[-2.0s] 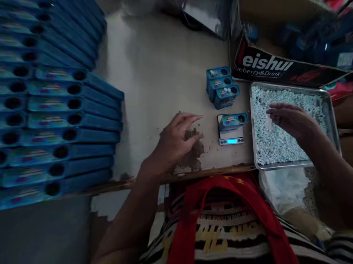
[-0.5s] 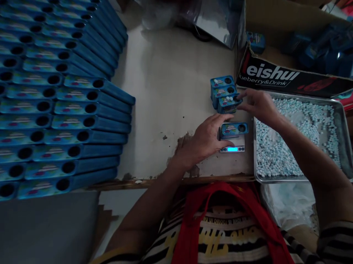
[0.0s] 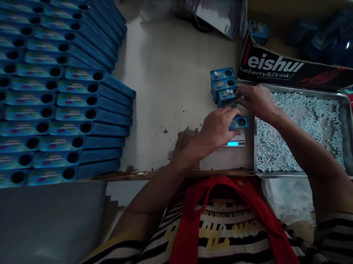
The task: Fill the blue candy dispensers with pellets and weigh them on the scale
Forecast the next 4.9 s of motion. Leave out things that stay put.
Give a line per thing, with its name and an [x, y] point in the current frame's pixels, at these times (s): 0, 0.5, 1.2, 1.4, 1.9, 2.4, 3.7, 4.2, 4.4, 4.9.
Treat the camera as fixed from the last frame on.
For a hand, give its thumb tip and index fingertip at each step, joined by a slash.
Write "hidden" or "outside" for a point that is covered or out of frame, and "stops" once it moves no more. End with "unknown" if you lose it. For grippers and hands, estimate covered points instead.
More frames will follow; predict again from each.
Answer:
blue candy dispenser: [236, 122] [130, 45] [105, 74] [101, 71] [90, 64] stops
blue candy dispenser: [229, 96] [239, 126] [239, 130] [239, 130] [239, 130] [239, 130] [119, 35] [101, 48] [93, 53] [93, 53]
blue candy dispenser: [225, 85] [225, 85] [225, 85] [225, 85] [225, 85] [225, 85] [227, 94] [237, 132] stops
left hand: [237, 131]/[240, 117] [131, 52]/[102, 15] [127, 76]/[129, 67] [134, 94]/[131, 63] [207, 133]/[210, 115] [232, 142]/[233, 116] [121, 32]/[114, 15] unknown
right hand: [234, 99]/[235, 96] [245, 129]/[244, 129] [281, 135]/[281, 132] [281, 142]/[280, 140] [267, 128]/[264, 128] [269, 127]/[264, 125] [233, 97]/[233, 99] [242, 136]/[241, 136] [255, 137]/[256, 128] [266, 150]/[268, 143]

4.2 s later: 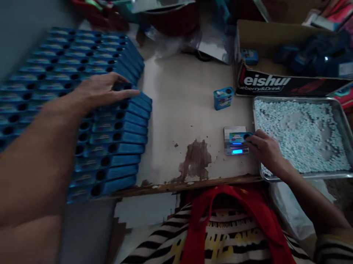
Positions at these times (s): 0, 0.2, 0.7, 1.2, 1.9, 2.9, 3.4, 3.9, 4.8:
blue candy dispenser: [124, 82] [118, 86] stops
blue candy dispenser: [240, 139] [241, 138] [241, 138] [241, 138] [241, 138] [257, 134] [256, 132] [238, 137] [238, 137]
right hand: [244, 142]/[244, 143] [256, 141]/[256, 133] [269, 154]/[270, 147] [271, 144]/[273, 143] [273, 139]/[273, 139] [263, 127]/[259, 129] [266, 130]/[266, 132] [268, 135]/[269, 132] [250, 121]/[251, 122]

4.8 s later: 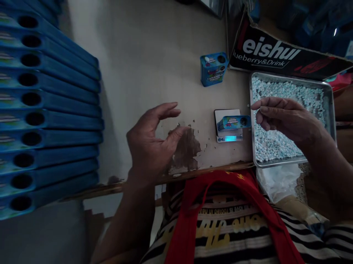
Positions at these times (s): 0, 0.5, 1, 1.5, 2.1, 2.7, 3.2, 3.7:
blue candy dispenser: [235, 123] [237, 123] outside [58, 13] [25, 3] stops
blue candy dispenser: [214, 68] [214, 68] [215, 68] [215, 70] [240, 123] stops
right hand: [256, 107]/[255, 107] [269, 119]/[267, 118] [229, 74]/[225, 60] [223, 70]/[226, 73] [249, 126]/[249, 122] [259, 132]/[261, 133] [268, 124]/[269, 126] [273, 121]/[270, 123]

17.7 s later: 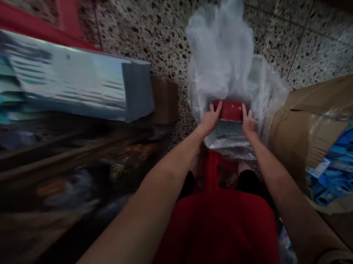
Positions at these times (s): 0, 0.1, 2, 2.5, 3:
left hand: [214, 116]/[221, 101] [216, 113]/[222, 98] [221, 100]/[218, 99] unknown

